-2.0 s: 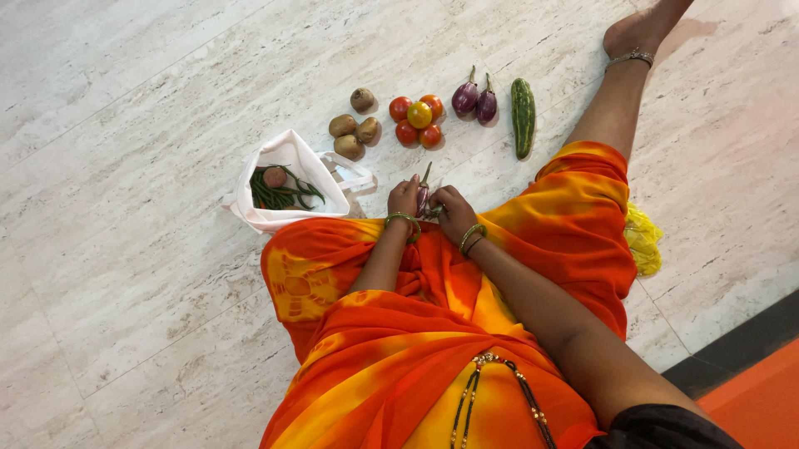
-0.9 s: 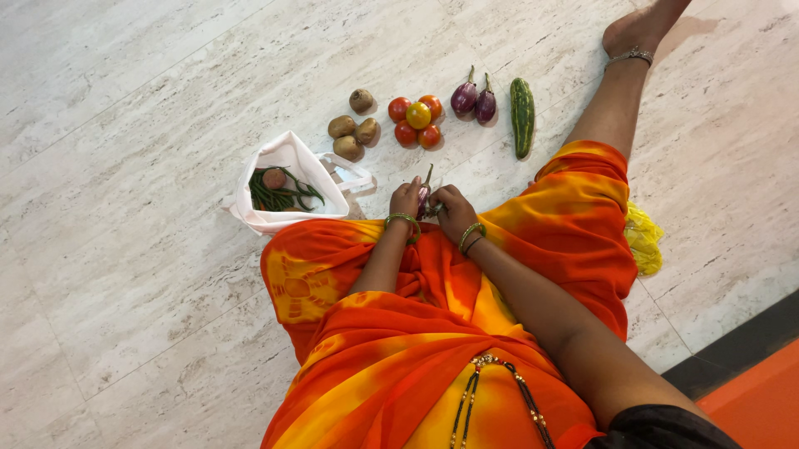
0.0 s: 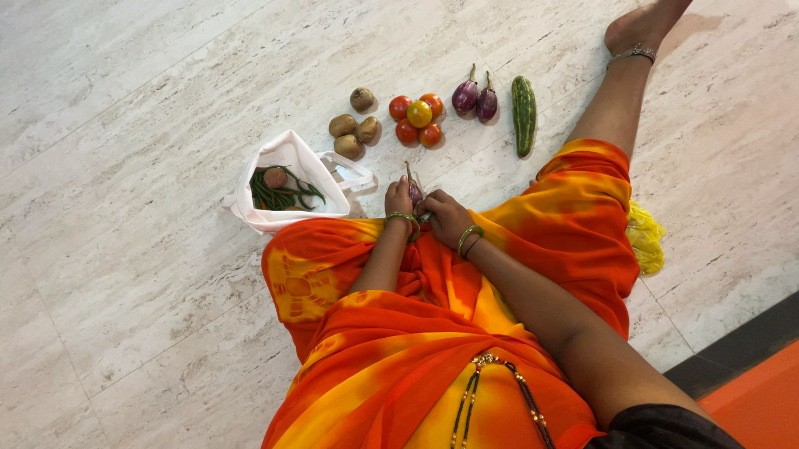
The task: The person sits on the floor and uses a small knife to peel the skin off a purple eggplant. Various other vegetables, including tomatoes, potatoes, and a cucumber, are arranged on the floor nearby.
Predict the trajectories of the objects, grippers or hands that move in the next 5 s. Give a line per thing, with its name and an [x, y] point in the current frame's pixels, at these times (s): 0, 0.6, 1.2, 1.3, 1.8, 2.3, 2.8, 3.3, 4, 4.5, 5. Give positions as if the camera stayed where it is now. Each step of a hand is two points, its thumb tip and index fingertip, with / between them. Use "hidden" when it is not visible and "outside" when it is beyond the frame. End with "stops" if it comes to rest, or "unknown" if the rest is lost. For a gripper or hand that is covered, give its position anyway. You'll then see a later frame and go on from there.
small purple eggplant: [415, 193] [424, 201] [415, 198] [416, 198] [425, 206] [414, 201] stops
small dark patterned cloth: [423, 215] [436, 204] [425, 217] [427, 215] [438, 202] [427, 211] [427, 213] [430, 211] [423, 216] [434, 205] [428, 214]
left hand: [403, 176]/[412, 185] [428, 183]/[426, 190] [409, 179]/[412, 188] [412, 180]/[415, 188] [427, 185]/[431, 192] [415, 184]/[409, 189] [416, 185]/[411, 191] [414, 187]/[418, 189] [412, 182]/[404, 187] [425, 185]/[423, 191] [409, 182]/[410, 187]
right hand: [433, 215]/[422, 211] [443, 206]/[438, 196] [435, 215]/[427, 211] [437, 214]/[428, 209] [444, 206]/[438, 196] [435, 214]/[428, 204] [433, 214]/[429, 205] [437, 212]/[431, 205] [429, 219]/[423, 211] [437, 208]/[434, 200] [435, 216]/[427, 208]

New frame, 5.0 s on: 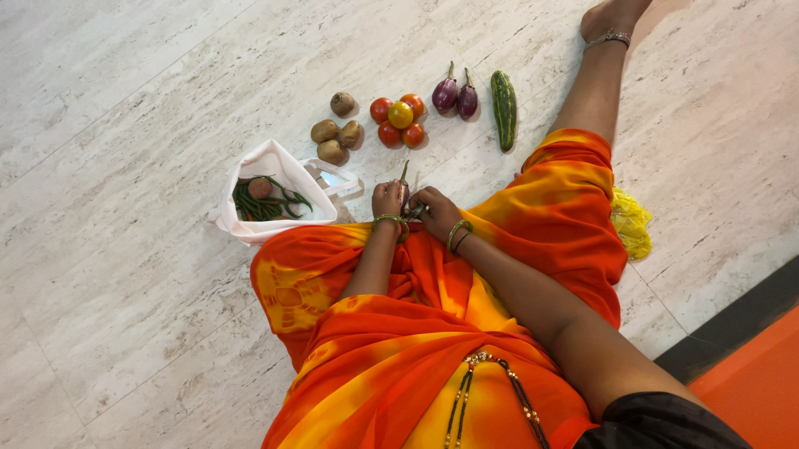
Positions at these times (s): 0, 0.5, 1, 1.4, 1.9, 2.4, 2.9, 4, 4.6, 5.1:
left hand: [396, 179]/[398, 184] [420, 181]/[414, 189] [398, 179]/[401, 187] [405, 178]/[408, 188] [412, 183]/[412, 187] [395, 179]/[397, 185] [393, 176]/[400, 185] [393, 178]/[394, 185] [409, 180]/[412, 188] [410, 183]/[403, 186]

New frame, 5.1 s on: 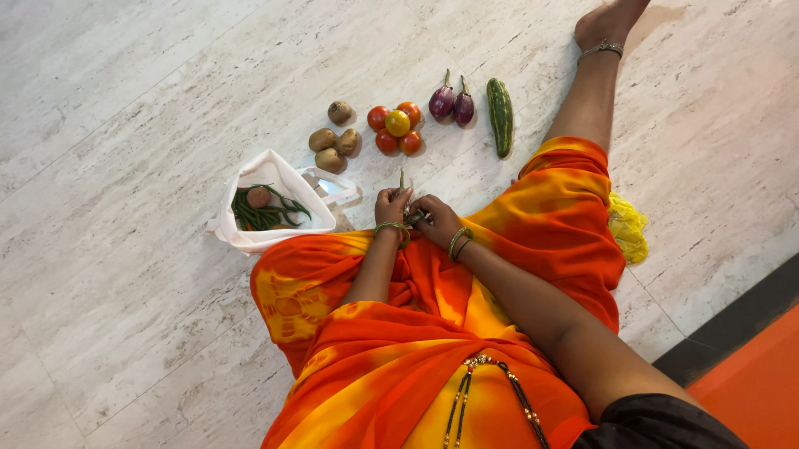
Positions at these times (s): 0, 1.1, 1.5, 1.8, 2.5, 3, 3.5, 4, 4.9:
small purple eggplant: [404, 203] [432, 204] [465, 192] [454, 196] [419, 207] [417, 211] [417, 209] [415, 208] [405, 204]
small dark patterned cloth: [415, 217] [441, 191] [475, 179] [463, 182] [428, 205] [425, 200] [424, 198] [422, 200] [423, 205]
left hand: [408, 189]/[401, 192] [409, 188]/[428, 190] [479, 238]/[468, 234] [456, 243]/[442, 236] [426, 205]/[420, 199] [419, 205]/[411, 199] [416, 202]/[414, 193] [414, 202]/[412, 191] [408, 196]/[406, 189]
right hand: [420, 222]/[415, 211] [429, 198]/[434, 183] [468, 178]/[471, 172] [452, 186]/[458, 176] [431, 198]/[420, 193] [428, 199]/[422, 194] [429, 198]/[425, 194] [428, 199]/[424, 196] [417, 215]/[420, 196]

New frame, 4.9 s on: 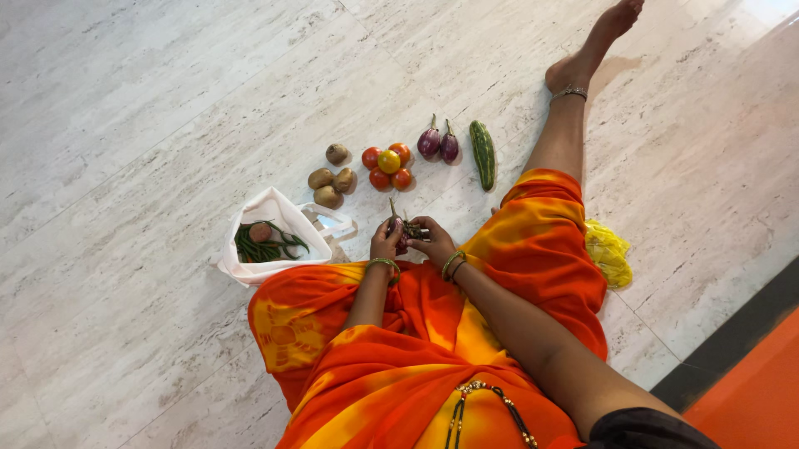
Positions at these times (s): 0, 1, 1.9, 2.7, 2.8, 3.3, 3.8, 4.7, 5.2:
left hand: [400, 223]/[398, 217] [406, 224]/[405, 220] [397, 221]/[388, 218] [395, 222]/[391, 220] [391, 221]/[390, 220] [403, 224]/[400, 229] [394, 219]/[397, 227] [395, 216]/[400, 230] [387, 213]/[391, 226]

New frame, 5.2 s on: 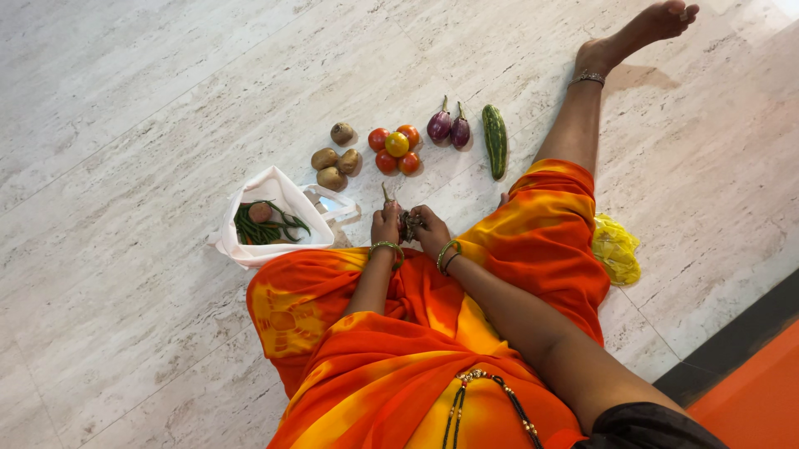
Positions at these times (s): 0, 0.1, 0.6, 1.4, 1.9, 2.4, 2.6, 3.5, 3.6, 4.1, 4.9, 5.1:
small purple eggplant: [396, 217] [393, 218] [405, 219] [400, 217] [396, 213] [409, 219] [408, 217] [398, 211] [401, 213] [396, 213] [406, 218] [413, 221]
small dark patterned cloth: [411, 224] [406, 226] [420, 214] [416, 219] [407, 228] [420, 213] [420, 214] [416, 222] [418, 222] [413, 222] [424, 218] [427, 214]
left hand: [393, 201]/[396, 215] [390, 200]/[393, 213] [407, 205]/[406, 218] [406, 203]/[404, 216] [394, 202]/[392, 209] [408, 206]/[408, 218] [415, 208]/[407, 216] [401, 202]/[400, 211] [405, 205]/[404, 214] [401, 202]/[398, 212] [413, 210]/[408, 219] [419, 214]/[413, 223]
right hand: [413, 226]/[410, 216] [412, 229]/[408, 221] [419, 217]/[418, 209] [419, 222]/[417, 212] [413, 231]/[411, 224] [421, 215]/[420, 210] [422, 214]/[421, 208] [418, 226]/[417, 216] [421, 222]/[421, 212] [414, 223]/[413, 215] [425, 220]/[423, 209] [427, 216]/[424, 207]

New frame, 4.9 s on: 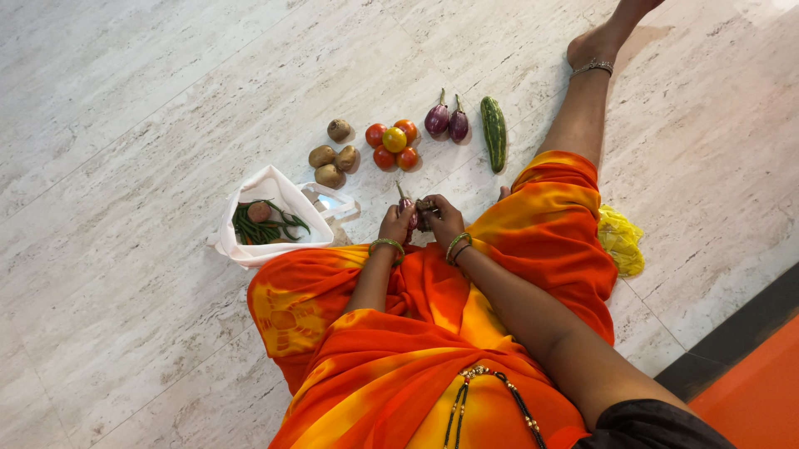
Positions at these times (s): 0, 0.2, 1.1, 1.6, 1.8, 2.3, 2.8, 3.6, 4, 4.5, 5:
small purple eggplant: [407, 213] [414, 216] [402, 210] [406, 208] [404, 212] [401, 208] [414, 216] [407, 209] [393, 204] [409, 211] [401, 208]
left hand: [413, 204]/[409, 214] [419, 209]/[414, 217] [406, 202]/[402, 209] [412, 204]/[406, 210] [409, 202]/[399, 208] [409, 205]/[396, 209] [417, 210]/[412, 213] [410, 204]/[404, 206] [401, 198]/[391, 201] [417, 204]/[409, 213] [403, 197]/[399, 206]

